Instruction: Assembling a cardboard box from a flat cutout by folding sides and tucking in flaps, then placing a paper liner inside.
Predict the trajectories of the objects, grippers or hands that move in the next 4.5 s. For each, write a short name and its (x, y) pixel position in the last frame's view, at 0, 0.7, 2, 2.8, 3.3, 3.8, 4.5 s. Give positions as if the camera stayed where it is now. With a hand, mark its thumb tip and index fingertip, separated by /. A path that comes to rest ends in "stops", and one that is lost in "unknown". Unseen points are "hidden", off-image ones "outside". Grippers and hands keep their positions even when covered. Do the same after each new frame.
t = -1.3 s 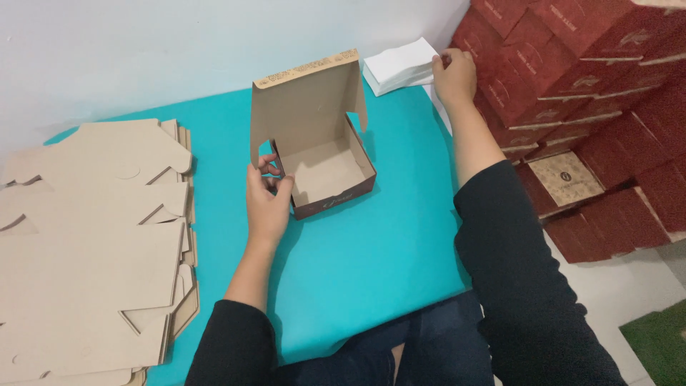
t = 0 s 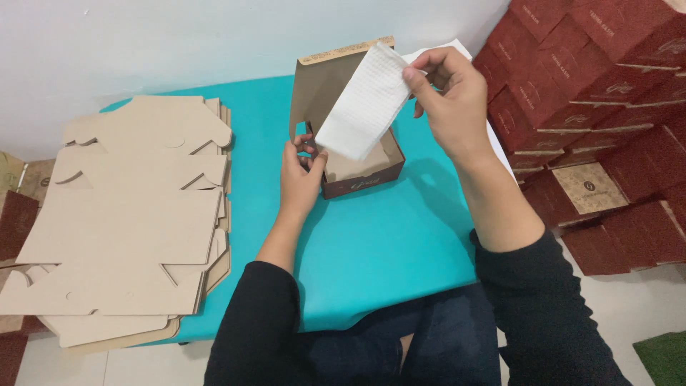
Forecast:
maroon cardboard box with patterned tan lid: (354, 161) (345, 120) (350, 128) (356, 137) (356, 139) stops
white paper liner: (364, 102) (339, 164) (359, 166) stops
left hand: (323, 153)/(312, 142) (322, 154)/(311, 138) (322, 154)/(311, 141) (312, 138)/(309, 115) (317, 141)/(303, 111) (316, 140)/(305, 110) (313, 151)/(305, 115)
right hand: (406, 71)/(413, 70) (339, 163)/(339, 163) (476, 48)/(462, 38) (401, 97)/(398, 76) (403, 104)/(400, 81) (403, 105)/(401, 81) (402, 111)/(400, 89)

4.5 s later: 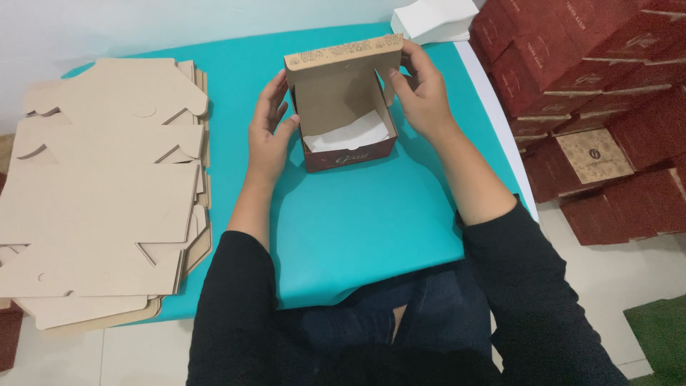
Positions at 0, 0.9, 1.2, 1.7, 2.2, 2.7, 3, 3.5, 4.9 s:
maroon cardboard box with patterned tan lid: (344, 107) (345, 116) (348, 116) (343, 116) (342, 117) (342, 116) (340, 117) (339, 116) (394, 116)
left hand: (294, 116)/(282, 75) (296, 129)/(288, 83) (300, 142)/(304, 98) (304, 137)/(309, 111) (304, 141)/(307, 115) (308, 140)/(306, 113) (308, 140)/(292, 95) (298, 131)/(269, 102) (369, 171)/(343, 127)
right hand: (392, 68)/(390, 42) (394, 117)/(384, 77) (391, 129)/(379, 89) (387, 126)/(371, 105) (385, 129)/(370, 112) (382, 127)/(367, 114) (380, 131)/(367, 118) (380, 132)/(367, 117) (410, 140)/(440, 133)

